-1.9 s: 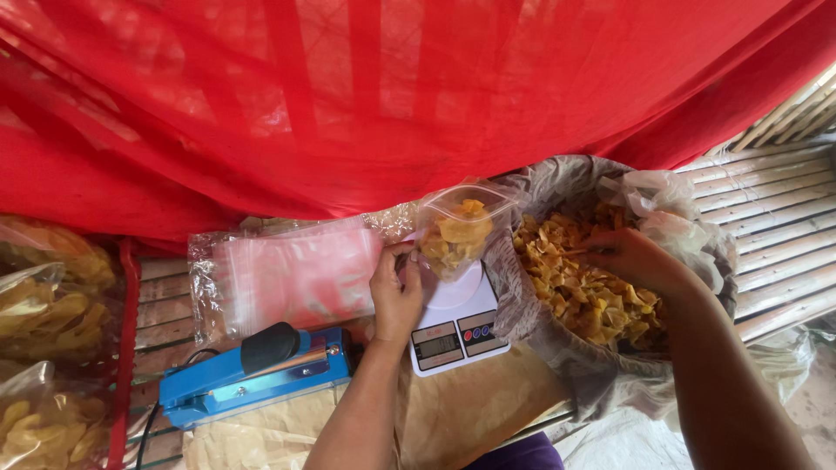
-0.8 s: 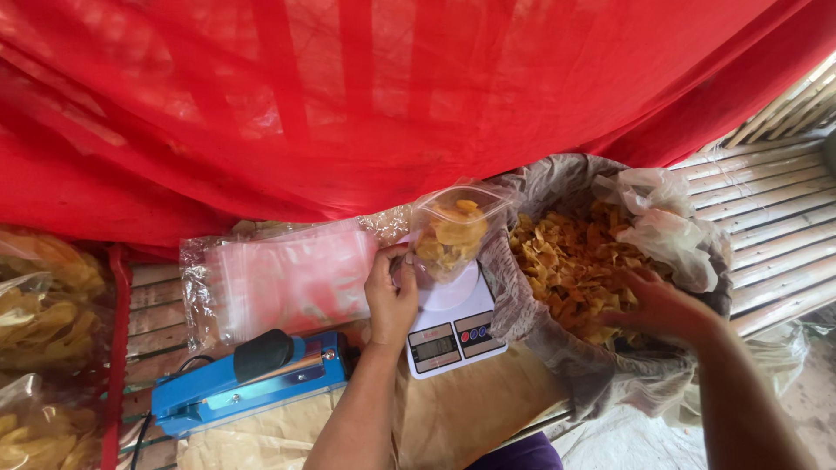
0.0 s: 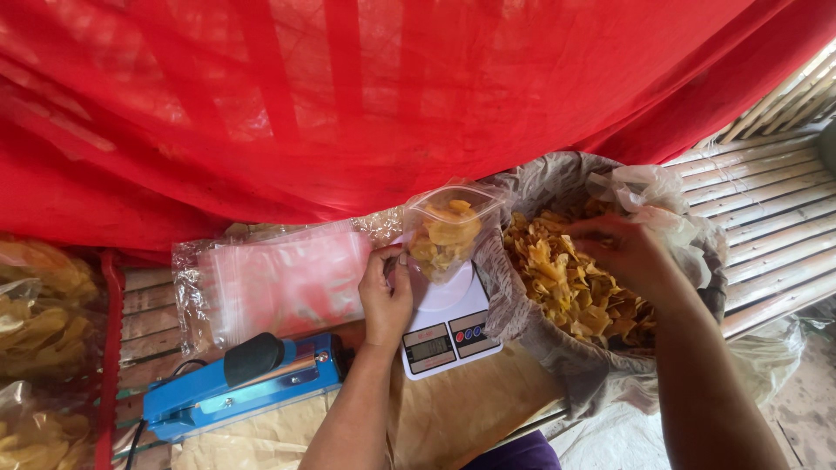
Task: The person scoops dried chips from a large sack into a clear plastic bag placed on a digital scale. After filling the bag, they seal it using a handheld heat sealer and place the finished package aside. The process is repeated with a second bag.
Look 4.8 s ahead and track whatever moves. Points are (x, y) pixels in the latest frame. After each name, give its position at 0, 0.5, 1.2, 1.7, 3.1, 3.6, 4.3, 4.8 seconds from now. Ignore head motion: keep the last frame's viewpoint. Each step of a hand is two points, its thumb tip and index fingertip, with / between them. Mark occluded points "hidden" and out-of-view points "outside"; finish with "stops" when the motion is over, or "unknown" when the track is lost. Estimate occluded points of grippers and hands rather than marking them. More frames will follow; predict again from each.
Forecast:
right hand: (576, 248)/(570, 229) (572, 261)/(566, 251) (567, 259)/(565, 250) (506, 184)/(499, 156) (588, 270)/(587, 248) (577, 188)/(576, 174) (608, 264)/(633, 260) (580, 287)/(613, 256)

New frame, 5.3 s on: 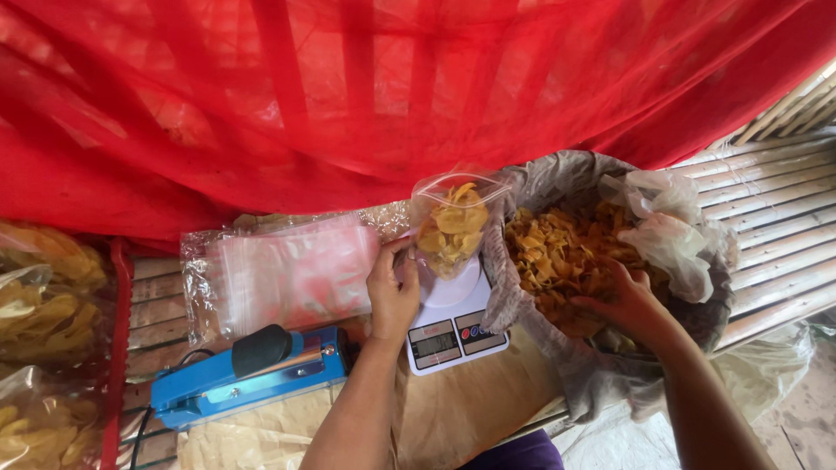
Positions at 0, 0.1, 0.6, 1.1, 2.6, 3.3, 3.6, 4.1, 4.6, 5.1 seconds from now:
right hand: (573, 304)/(601, 253) (572, 297)/(597, 244) (607, 227)/(601, 205) (569, 259)/(569, 247) (579, 196)/(577, 182) (603, 253)/(602, 251) (584, 275)/(593, 260) (586, 336)/(578, 302) (591, 247)/(581, 235) (487, 175)/(478, 155)

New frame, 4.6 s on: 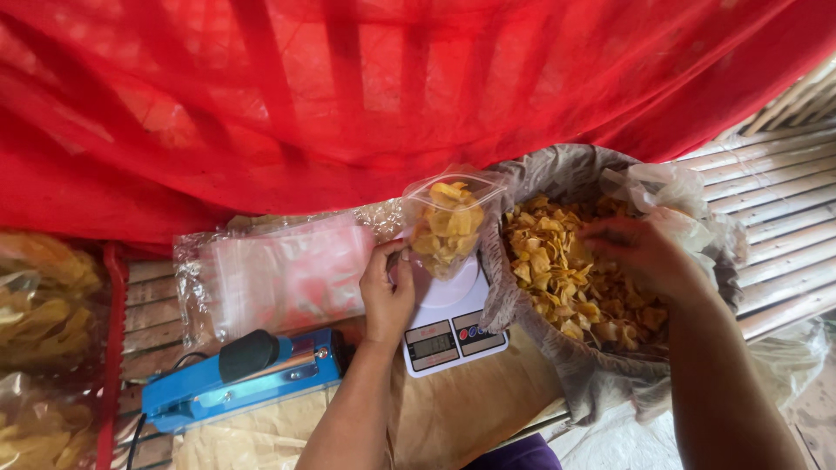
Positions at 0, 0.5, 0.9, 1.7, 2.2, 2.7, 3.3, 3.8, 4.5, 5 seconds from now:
long yellow dried chip: hidden hidden hidden hidden hidden hidden (562, 169) (461, 181) (462, 203) (462, 203)
right hand: (589, 246)/(579, 233) (474, 175)/(465, 154) (625, 235)/(615, 216) (604, 248)/(616, 230) (600, 261)/(612, 240) (604, 209)/(611, 206) (583, 159)/(582, 141) (485, 183)/(487, 164) (603, 225)/(598, 213) (579, 225)/(564, 204)

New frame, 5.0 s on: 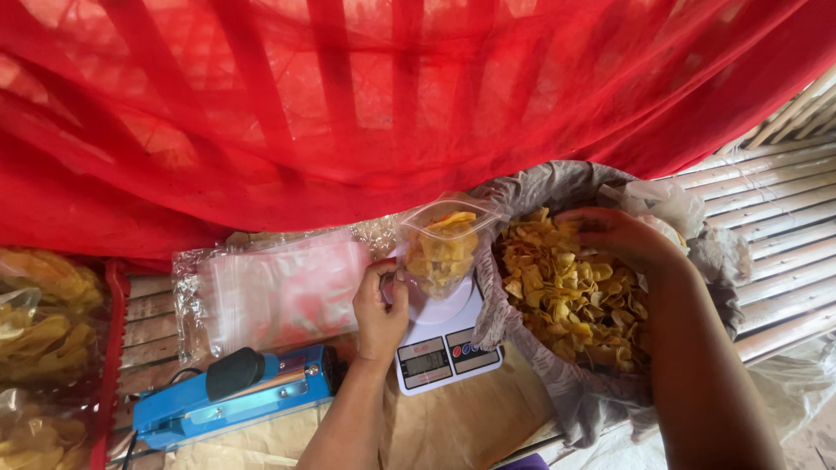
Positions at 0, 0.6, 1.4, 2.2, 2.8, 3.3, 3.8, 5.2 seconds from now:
long yellow dried chip: hidden hidden hidden hidden hidden (582, 191) (448, 205) hidden
left hand: (400, 276)/(398, 267) (399, 275)/(395, 266) (400, 275)/(398, 266) (402, 277)/(398, 265) (400, 276)/(399, 264) (398, 278)/(397, 266) (398, 279)/(397, 265) (382, 274)/(382, 268)
right hand: (573, 241)/(558, 219) (595, 255)/(604, 246) (572, 189)/(568, 175) (579, 237)/(574, 230) (608, 263)/(603, 248) (614, 186)/(609, 173) (473, 196)/(466, 184) (469, 266)/(466, 249)

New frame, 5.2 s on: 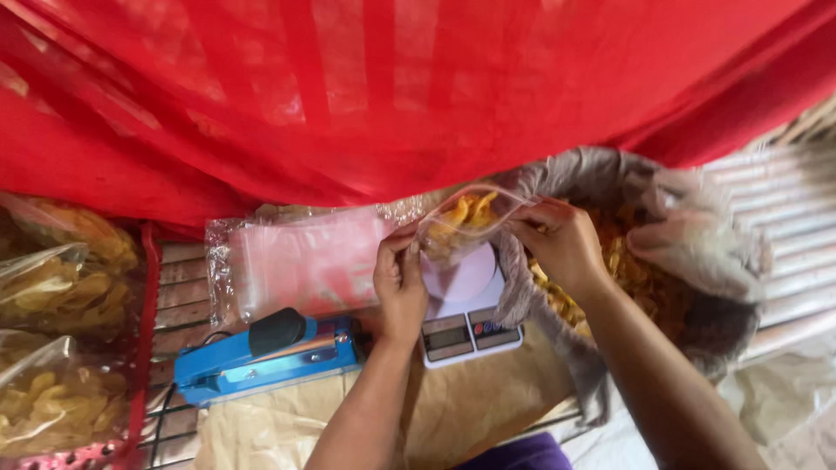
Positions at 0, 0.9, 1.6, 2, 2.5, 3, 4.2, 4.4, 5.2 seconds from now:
clear zip bag of chips: (462, 226) (469, 224) (470, 217) (465, 218) (464, 222) (463, 224) (490, 280) (484, 273) (503, 282)
left hand: (415, 248)/(416, 243) (428, 248)/(429, 244) (427, 250)/(428, 244) (421, 246)/(420, 241) (421, 244)/(413, 231) (417, 244)/(413, 233) (473, 251)/(470, 230) (470, 236)/(471, 224) (488, 261)/(484, 230)
right hand: (503, 243)/(501, 227) (517, 219)/(511, 208) (502, 235)/(498, 227) (506, 223)/(501, 215) (569, 255)/(563, 238) (627, 249)/(626, 232) (514, 227)/(502, 218) (515, 221)/(503, 211) (515, 223)/(509, 216)

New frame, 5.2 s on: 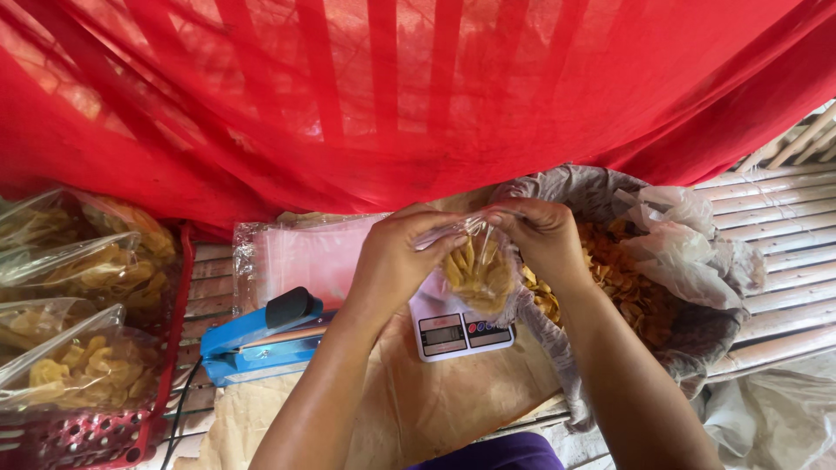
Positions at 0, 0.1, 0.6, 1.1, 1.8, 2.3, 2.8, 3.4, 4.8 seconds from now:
clear zip bag of chips: (478, 265) (478, 267) (476, 255) (461, 251) (466, 241) stops
left hand: (461, 242)/(459, 218) (468, 239)/(463, 221) (452, 213)/(455, 200) (429, 216)/(437, 201) (439, 215)/(419, 218) (457, 214)/(455, 205) (462, 212)/(459, 204) (438, 217)/(427, 215) (448, 220)/(450, 211)
right hand: (491, 218)/(486, 213) (487, 222)/(482, 216) (482, 203)/(475, 197) (470, 204)/(464, 199) (491, 200)/(487, 197) (481, 210)/(479, 203) (478, 209)/(475, 203) (486, 210)/(483, 205) (480, 214)/(481, 210)

